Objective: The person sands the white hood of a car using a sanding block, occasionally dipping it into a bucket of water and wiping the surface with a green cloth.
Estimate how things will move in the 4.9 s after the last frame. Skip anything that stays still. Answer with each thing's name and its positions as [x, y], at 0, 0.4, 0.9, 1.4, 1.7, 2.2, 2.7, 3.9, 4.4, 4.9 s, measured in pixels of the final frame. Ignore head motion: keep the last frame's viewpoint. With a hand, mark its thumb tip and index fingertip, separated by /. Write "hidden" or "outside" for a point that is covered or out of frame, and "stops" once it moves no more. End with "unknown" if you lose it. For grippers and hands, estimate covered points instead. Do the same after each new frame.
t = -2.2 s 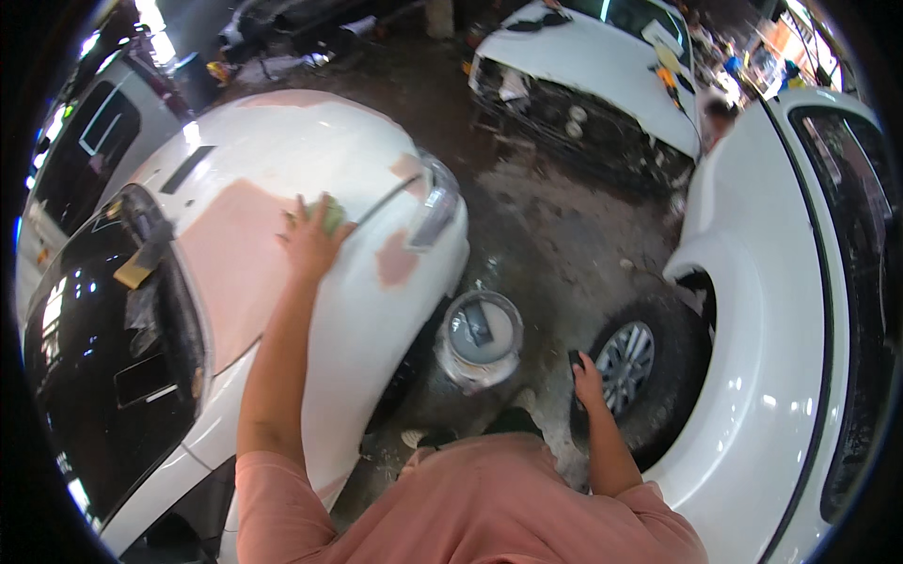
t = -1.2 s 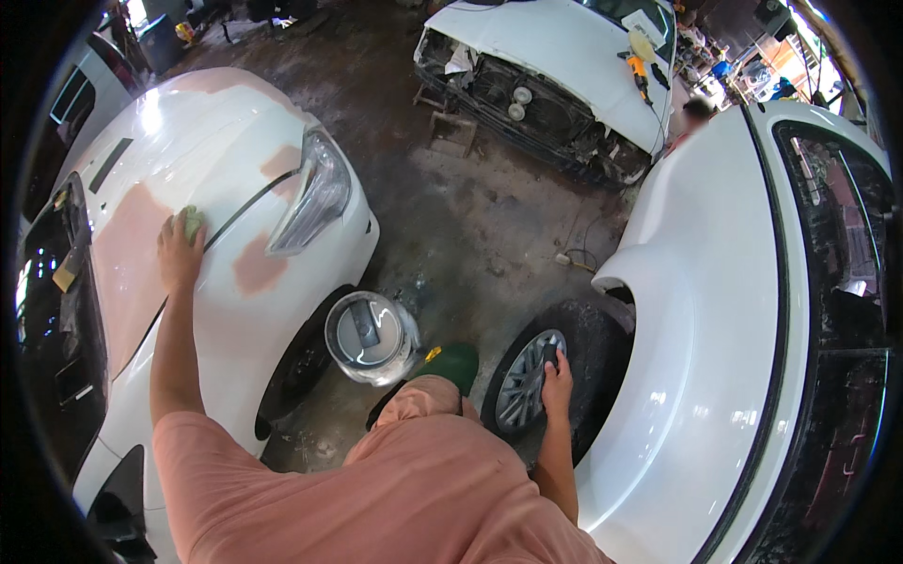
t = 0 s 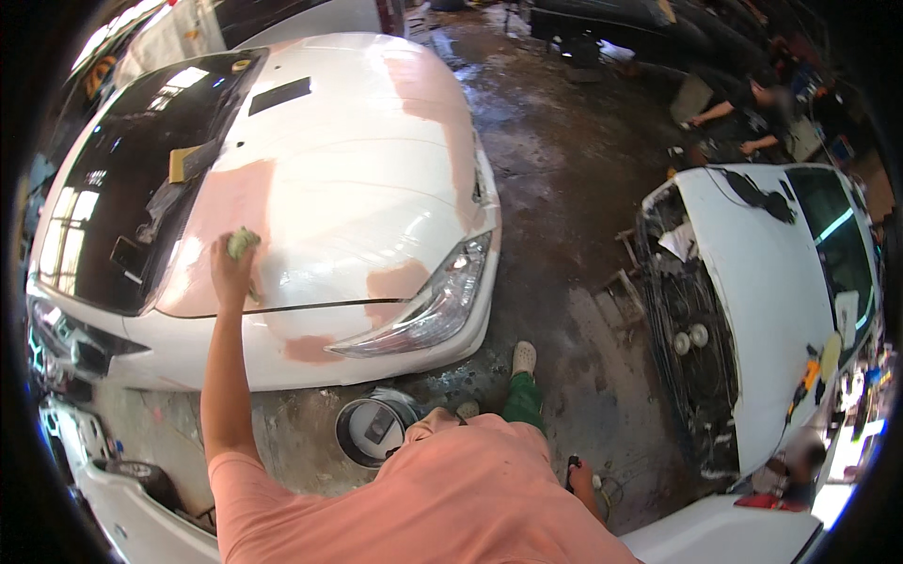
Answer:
green cloth: [241, 243] [218, 245] [352, 225] [336, 427] [407, 432] [413, 432] [280, 427] [234, 193] stops
black sanding block: [573, 468] [605, 390] [598, 287] hidden hidden hidden [259, 236] [193, 271] [188, 281] [181, 291]
left hand: [249, 247]/[234, 235] [227, 243]/[205, 242] [355, 240]/[341, 214] [320, 432]/[320, 415] [404, 425]/[394, 438] [408, 432]/[404, 435] [249, 451]/[255, 411] [175, 317]/[171, 317] [172, 313]/[163, 309] [171, 313]/[155, 325]
right hand: [568, 465]/[576, 460] [603, 390]/[607, 381] [593, 285]/[590, 277] [580, 276]/[582, 264] [599, 288]/[601, 278] [576, 212]/[570, 196] [272, 238]/[251, 235] [205, 272]/[191, 271] [197, 277]/[182, 277] [188, 287]/[176, 286]

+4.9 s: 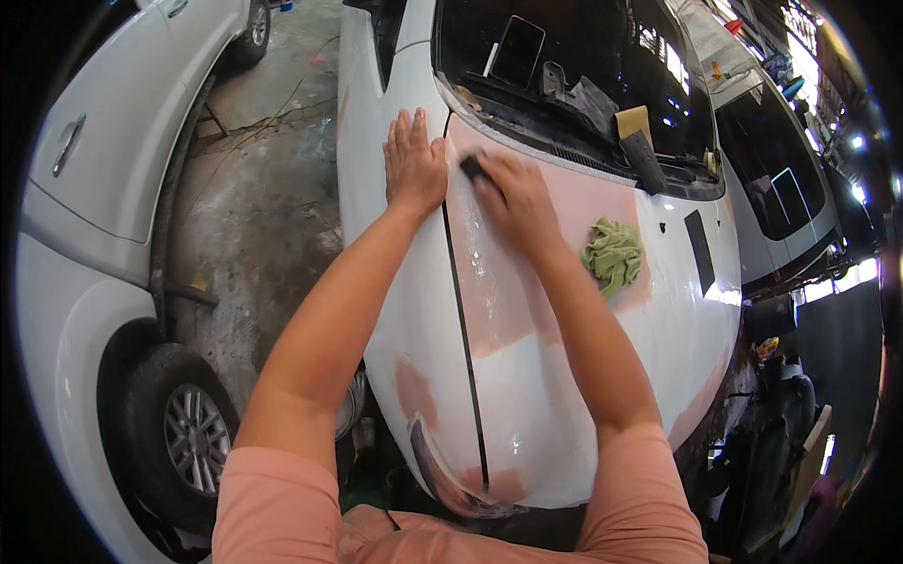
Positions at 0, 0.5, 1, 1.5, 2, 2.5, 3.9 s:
black sanding block: [478, 175] [477, 163] [477, 154] [474, 134] [470, 134] [470, 152] [467, 123]
right hand: [486, 190]/[485, 164] [484, 181]/[484, 155] [482, 173]/[481, 149] [479, 162]/[477, 138] [476, 154]/[474, 129] [473, 167]/[476, 146] [468, 138]/[469, 116]

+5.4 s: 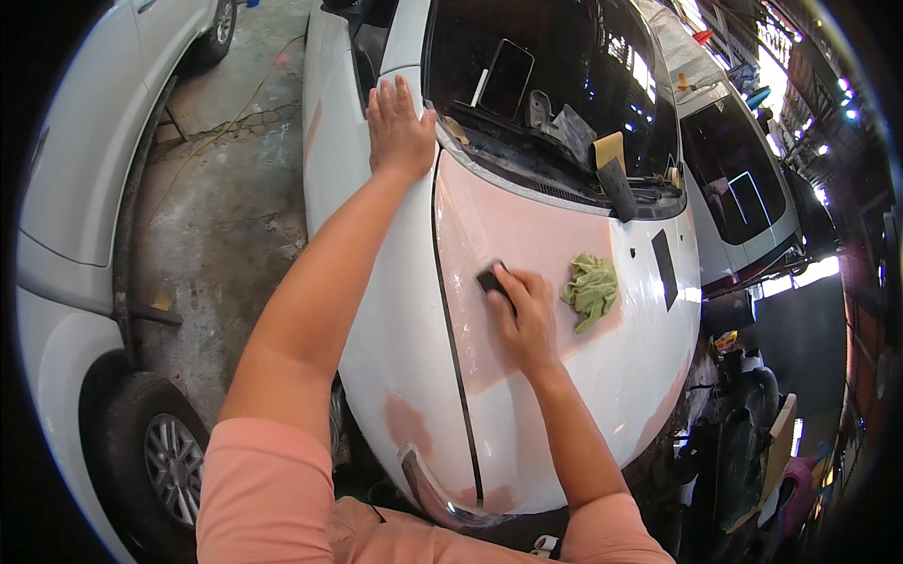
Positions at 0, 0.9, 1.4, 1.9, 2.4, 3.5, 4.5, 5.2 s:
black sanding block: [494, 283] [497, 292] [508, 319] [516, 288] [520, 291] [539, 336] [539, 336] [534, 311]
right hand: [488, 278]/[492, 253] [491, 285]/[497, 260] [500, 316]/[506, 290] [508, 284]/[516, 260] [492, 291]/[514, 260] [527, 431]/[554, 422] [491, 418]/[518, 419] [569, 287]/[588, 299]

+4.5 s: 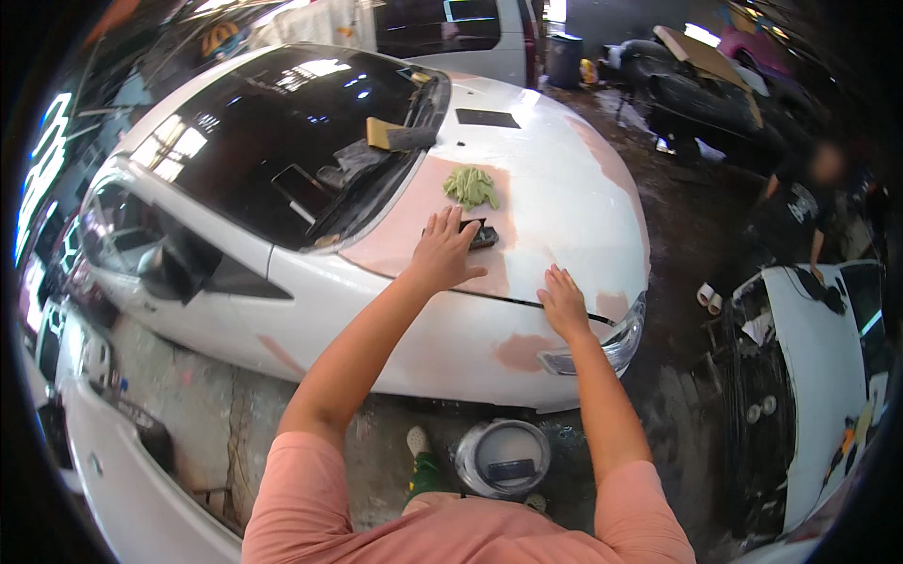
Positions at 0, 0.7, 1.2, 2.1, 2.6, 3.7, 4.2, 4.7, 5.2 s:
green cloth: [471, 188] [481, 189] [435, 181] [557, 278] [559, 278] [567, 280] [567, 281] [565, 280] [559, 277]
black sanding block: [477, 235] [465, 237] [475, 239] [503, 236] [503, 238] [453, 243] [448, 244] [459, 238] [480, 223]
left hand: [481, 275]/[474, 227] [492, 252]/[497, 248] [490, 249]/[498, 234] [510, 243]/[509, 233] [501, 251]/[509, 239] [451, 252]/[461, 239] [448, 255]/[461, 239] [460, 246]/[472, 231] [479, 231]/[485, 218]
right hand: [540, 293]/[550, 274] [463, 207]/[477, 195] [435, 163]/[450, 159] [547, 269]/[572, 265] stops

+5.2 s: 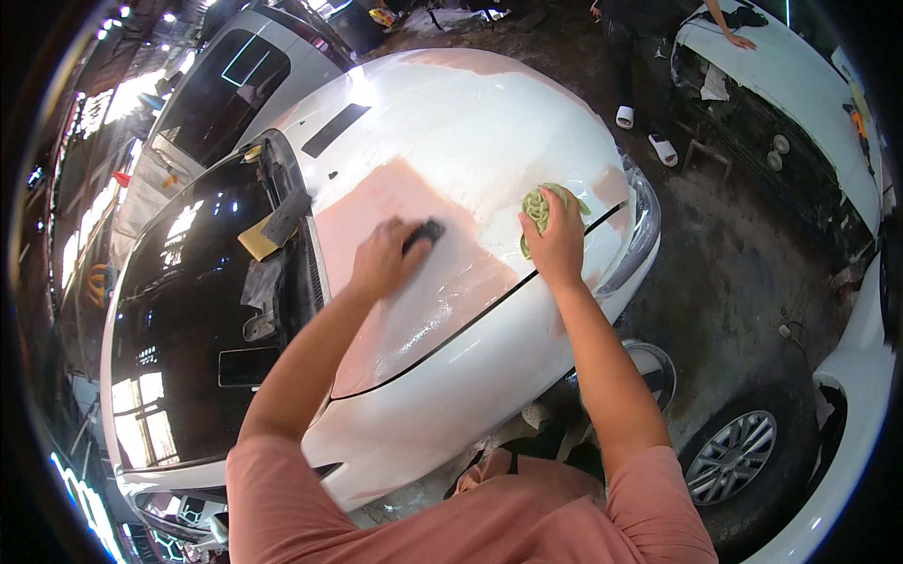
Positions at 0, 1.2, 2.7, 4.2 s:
black sanding block: [419, 238] [424, 267] [452, 240] [438, 257]
left hand: [426, 243]/[419, 224] [429, 269]/[425, 247] [466, 233]/[462, 216] [451, 265]/[434, 251]

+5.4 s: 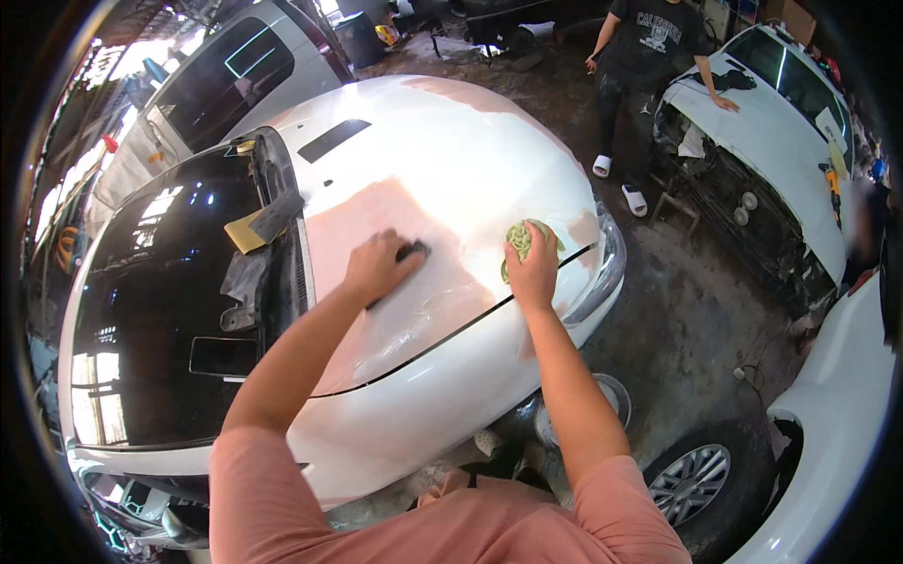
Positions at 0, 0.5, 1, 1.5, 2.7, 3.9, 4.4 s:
green cloth: [521, 244] [517, 245] [520, 246] [515, 245] [528, 239] [582, 420] [618, 406]
black sanding block: [401, 264] [390, 228] [392, 213] [387, 219] [441, 249] [390, 269] [371, 276]
left hand: [422, 258]/[408, 248] [412, 224]/[396, 219] [410, 211]/[395, 209] [409, 216]/[393, 212] [448, 250]/[436, 238] [389, 276]/[381, 253] [485, 313]/[473, 281]
right hand: [508, 245]/[528, 223] [508, 247]/[526, 224] [507, 249]/[526, 226] [505, 251]/[524, 228] [517, 246]/[529, 225] [579, 425]/[590, 415] [611, 413]/[624, 386]

